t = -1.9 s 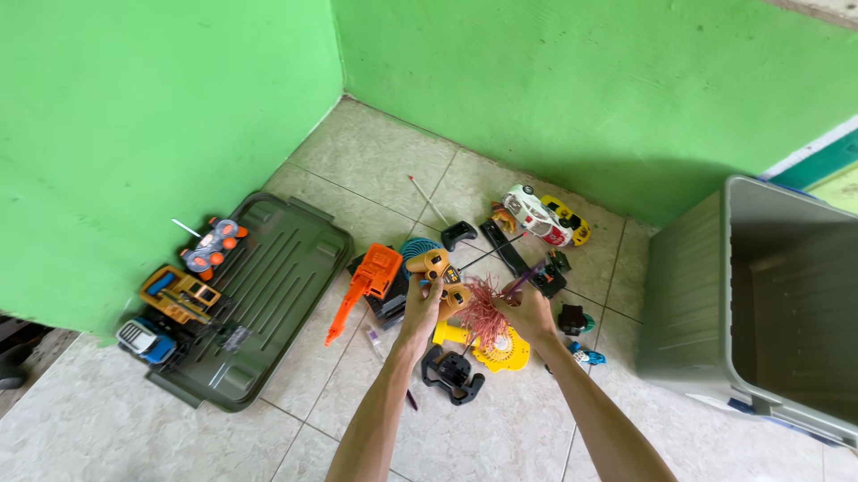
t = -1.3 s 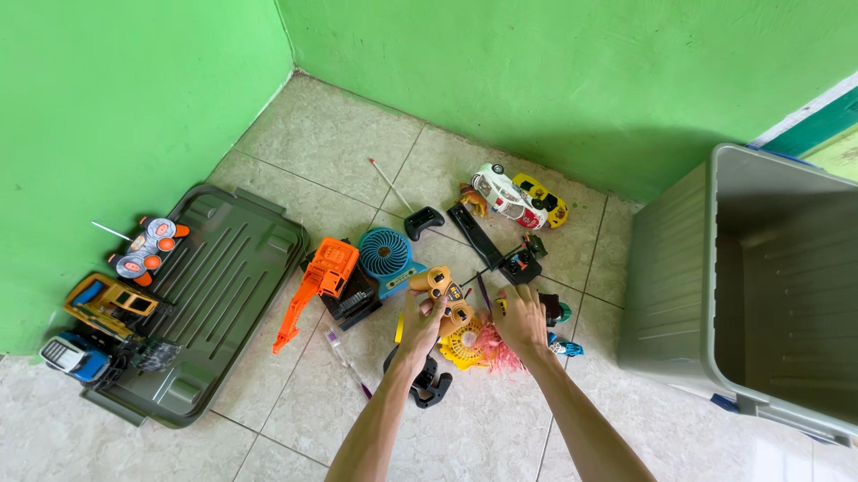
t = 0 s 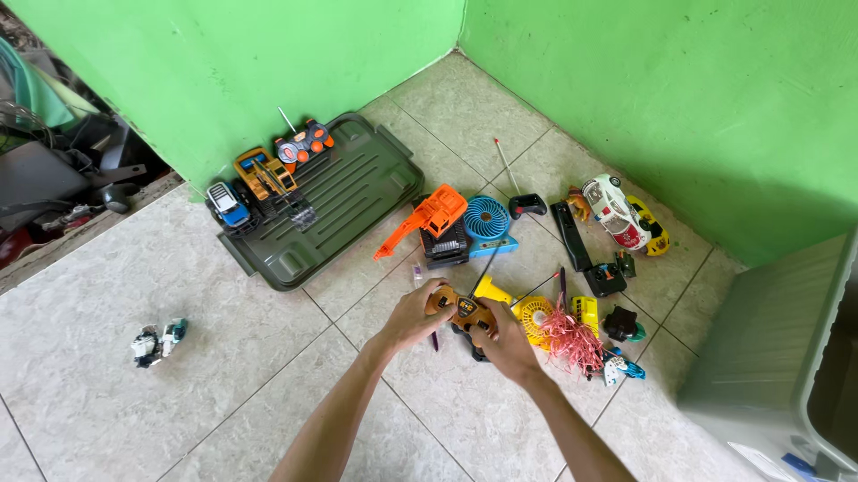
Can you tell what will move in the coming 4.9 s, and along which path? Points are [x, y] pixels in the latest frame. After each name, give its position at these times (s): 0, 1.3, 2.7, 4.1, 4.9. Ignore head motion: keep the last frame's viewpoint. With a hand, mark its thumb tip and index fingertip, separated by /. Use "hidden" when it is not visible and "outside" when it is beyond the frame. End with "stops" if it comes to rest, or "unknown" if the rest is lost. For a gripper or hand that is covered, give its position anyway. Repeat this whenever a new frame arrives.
yellow-orange remote controller with antenna: [463, 311] [333, 232] [382, 179] [328, 165] [331, 168]
left hand: [456, 311]/[447, 284] [288, 236]/[288, 214] [379, 191]/[343, 170] [342, 178]/[300, 161] [342, 183]/[299, 163]
right hand: [472, 331]/[481, 301] [327, 226]/[322, 212] [396, 173]/[384, 151] [342, 160]/[341, 133] [345, 167]/[342, 132]

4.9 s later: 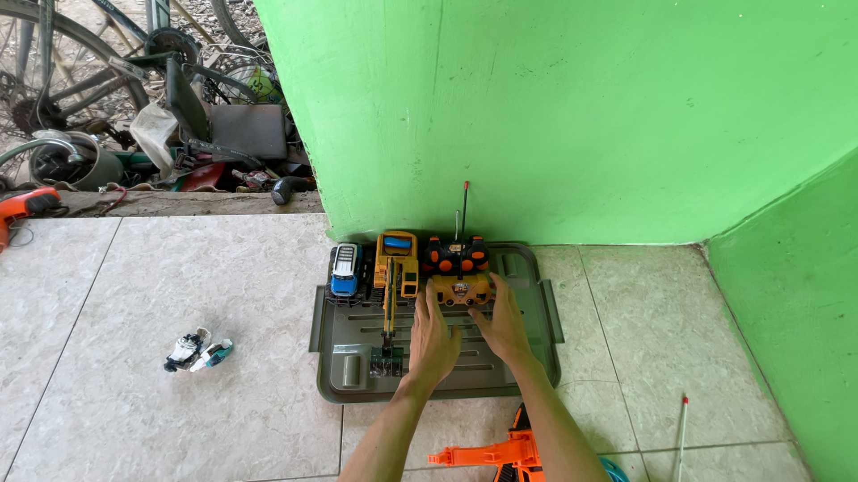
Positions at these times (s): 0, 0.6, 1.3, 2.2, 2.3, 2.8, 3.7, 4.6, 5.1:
orange toy excavator with black tracks: [524, 457] [524, 457] [524, 457] [524, 457] [524, 457] [524, 457] [520, 463] outside outside
left hand: [453, 330]/[425, 282] [463, 333]/[449, 279] [488, 388]/[488, 322] outside/[539, 450] outside/[535, 464] outside/[497, 458] outside/[482, 465] outside outside
right hand: [471, 311]/[494, 273] [479, 318]/[503, 280] [515, 390]/[544, 347] outside outside outside outside outside outside

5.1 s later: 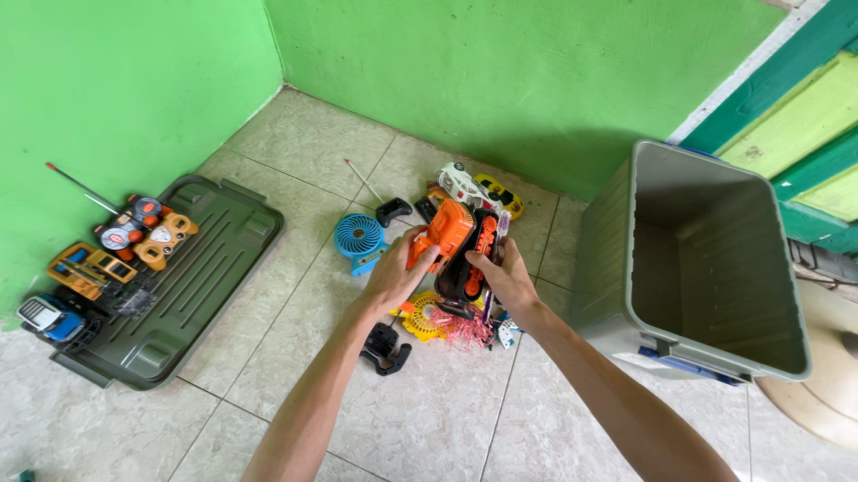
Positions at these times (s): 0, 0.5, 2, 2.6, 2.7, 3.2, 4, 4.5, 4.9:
orange toy excavator with black tracks: [454, 238] [469, 238] [364, 244] [367, 245] [366, 248] [383, 249] [405, 266] [401, 255] [402, 255]
purple and white toothbrush: [497, 254] [519, 248] [397, 247] [402, 245] [402, 243] [422, 231] [450, 268] [452, 293] [449, 264]
left hand: [436, 250]/[424, 229] [454, 251]/[443, 234] [344, 253]/[333, 243] [346, 245]/[337, 237] [347, 249]/[342, 247] [376, 244]/[361, 239] [392, 259]/[391, 259] [389, 247]/[386, 250] [389, 246]/[388, 250]
right hand: [468, 253]/[485, 247] [487, 256]/[505, 247] [374, 258]/[398, 248] [378, 259]/[404, 243] [372, 258]/[408, 231] [427, 232]/[425, 225] [469, 274]/[475, 272] [464, 304]/[473, 301] [460, 281]/[467, 281]

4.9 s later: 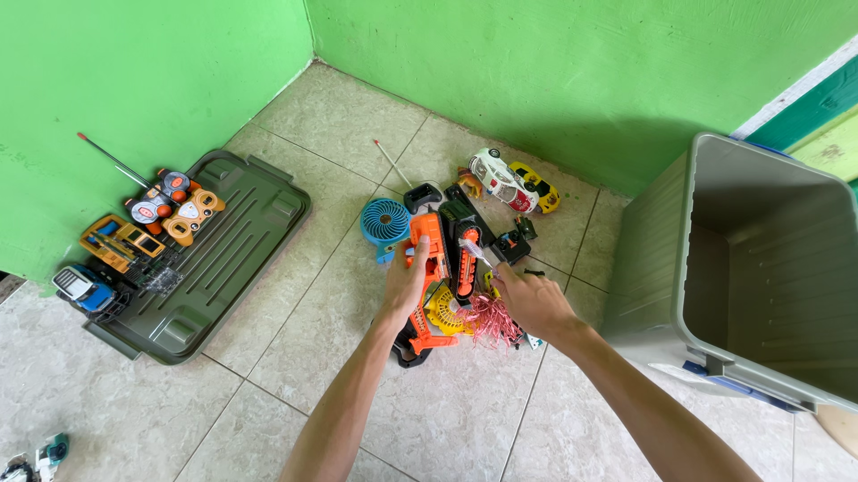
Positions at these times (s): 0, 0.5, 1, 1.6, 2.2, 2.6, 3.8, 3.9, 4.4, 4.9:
orange toy excavator with black tracks: [434, 248] [430, 244] [423, 240] [406, 222] [402, 218] [386, 203] [395, 202] [404, 199] [449, 213] [467, 215]
purple and white toothbrush: [487, 264] [475, 257] [461, 227] [471, 228] [439, 230] [430, 255] [438, 243] [446, 243] [482, 247] [506, 257]
left hand: [423, 240]/[420, 243] [415, 234]/[412, 241] [409, 233]/[407, 241] [427, 229]/[399, 222] [405, 213]/[388, 207] [381, 197]/[357, 203] [390, 194]/[369, 195] [401, 195]/[386, 196] [443, 208]/[430, 212] [465, 210]/[440, 210]
right hand: [496, 282]/[503, 281] [486, 276]/[491, 276] [470, 246]/[480, 246] [480, 248]/[487, 251] [449, 250]/[457, 255] [440, 278]/[450, 277] [445, 267]/[450, 261] [448, 265]/[452, 262] [484, 263]/[481, 268] [511, 278]/[516, 276]

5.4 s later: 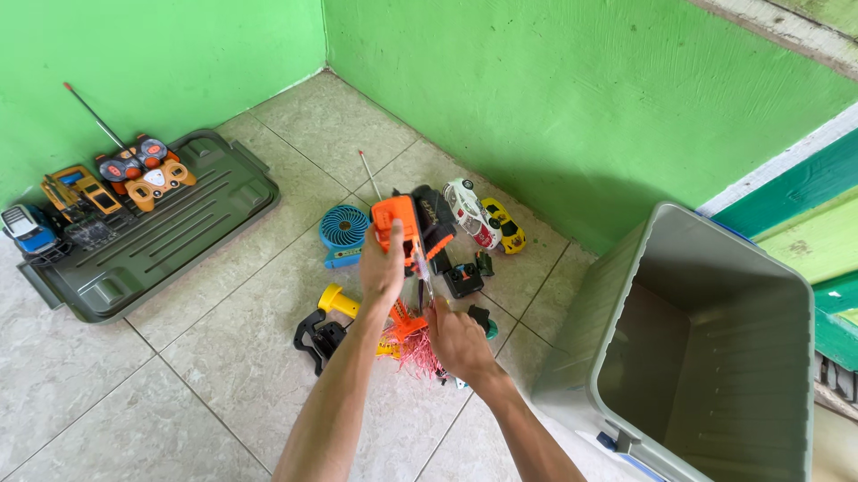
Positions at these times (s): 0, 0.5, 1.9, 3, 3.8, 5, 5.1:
orange toy excavator with black tracks: [402, 226] [422, 237] [364, 205] [327, 201] [317, 208] [307, 245] [302, 250]
purple and white toothbrush: [428, 284] [440, 261] [402, 267] [350, 249] [339, 251] [334, 257] [329, 263]
left hand: [396, 223]/[381, 222] [416, 235]/[396, 231] [355, 200]/[347, 199] [313, 194]/[300, 197] [300, 203]/[296, 205] [303, 248]/[298, 237] [309, 271]/[290, 240]
right hand: [430, 310]/[437, 310] [439, 280]/[447, 287] [406, 291]/[413, 295] [357, 275]/[369, 271] [337, 272]/[354, 271] [336, 282]/[350, 278] [330, 281]/[345, 279]

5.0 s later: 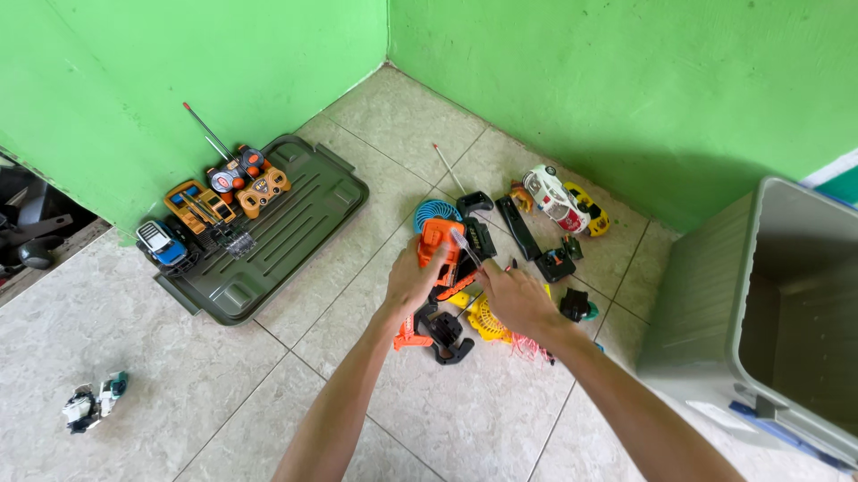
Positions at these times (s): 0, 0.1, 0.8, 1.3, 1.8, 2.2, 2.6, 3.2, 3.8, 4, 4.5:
orange toy excavator with black tracks: [444, 246] [437, 251] [443, 276] [445, 275] [455, 279] [454, 278] [458, 277] [458, 276] [449, 265] stops
purple and white toothbrush: [473, 257] [466, 262] [465, 273] [471, 294] [484, 304] [474, 275] [483, 287] [462, 289] [458, 263] [456, 261] [462, 278]
left hand: [447, 250]/[428, 239] [450, 271]/[420, 243] [444, 303]/[425, 259] [443, 305]/[426, 256] [446, 309]/[441, 255] [444, 308]/[441, 255] [444, 307]/[442, 255] [443, 305]/[439, 254] [450, 290]/[427, 258] [450, 287]/[423, 264] [447, 287]/[416, 266]
right hand: [481, 280]/[488, 276] [472, 280]/[481, 277] [467, 288]/[476, 289] [473, 313]/[482, 315] [489, 324]/[500, 316] [476, 290]/[486, 291] [489, 303]/[498, 304] [468, 305]/[481, 309] [462, 272]/[477, 291] [464, 271]/[475, 281] [467, 293]/[479, 300]

